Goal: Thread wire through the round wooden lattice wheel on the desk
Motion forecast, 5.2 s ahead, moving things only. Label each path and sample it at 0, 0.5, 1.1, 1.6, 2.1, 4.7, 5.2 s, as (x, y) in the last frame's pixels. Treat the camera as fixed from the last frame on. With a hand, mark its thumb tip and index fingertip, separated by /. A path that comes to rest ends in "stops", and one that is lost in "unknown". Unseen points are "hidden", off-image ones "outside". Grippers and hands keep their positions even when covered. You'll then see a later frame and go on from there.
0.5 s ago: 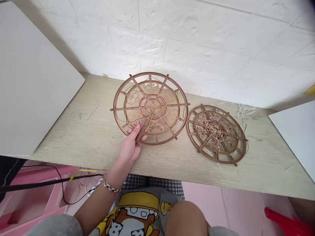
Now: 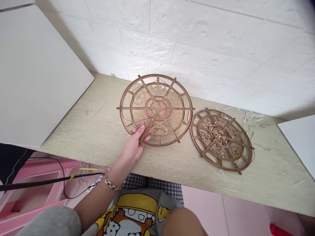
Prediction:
round wooden lattice wheel: (157, 109) (159, 112) (159, 115) (160, 120) stops
left hand: (144, 127)/(143, 125) (144, 127)/(144, 125) (141, 128)/(143, 126) (141, 142)/(132, 125) (148, 153)/(140, 124) unknown

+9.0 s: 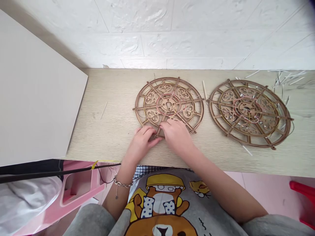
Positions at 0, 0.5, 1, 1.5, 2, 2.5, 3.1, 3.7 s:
left hand: (160, 138)/(156, 134) (152, 133)/(151, 132) (162, 137)/(161, 131) (178, 139)/(174, 129) (180, 138)/(176, 127) (180, 140)/(176, 129) (179, 138)/(175, 130) (180, 141)/(175, 130)
right hand: (163, 127)/(161, 128) (195, 122)/(187, 117) (185, 125)/(180, 121) (178, 126)/(176, 128) (177, 125)/(176, 127) (178, 127)/(177, 130) (179, 130)/(177, 130) (180, 131)/(177, 132)

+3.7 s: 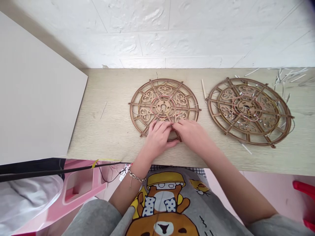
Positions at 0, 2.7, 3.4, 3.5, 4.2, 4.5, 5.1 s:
left hand: (178, 140)/(174, 129) (178, 141)/(174, 128) (177, 140)/(172, 129) (178, 140)/(172, 129) (174, 142)/(171, 131) stops

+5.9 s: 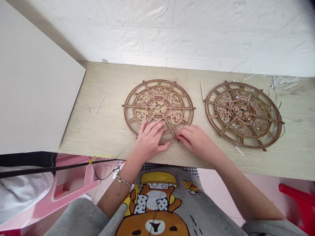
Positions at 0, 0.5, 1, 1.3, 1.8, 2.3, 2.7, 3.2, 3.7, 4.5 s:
left hand: (169, 141)/(166, 130) (169, 141)/(167, 131) (169, 141)/(168, 131) (171, 141)/(168, 131) (170, 141)/(167, 131) (170, 142)/(166, 132) (166, 144)/(163, 133) (157, 145)/(158, 133) (156, 154)/(158, 137) (169, 146)/(165, 132)
right hand: (179, 136)/(179, 139) (179, 136)/(178, 139) (177, 136)/(178, 140) (181, 136)/(179, 138) (182, 136)/(181, 140) (183, 137)/(183, 144) (190, 123)/(184, 123) (189, 132)/(186, 133) (172, 145)/(170, 143) (185, 132)/(179, 130)

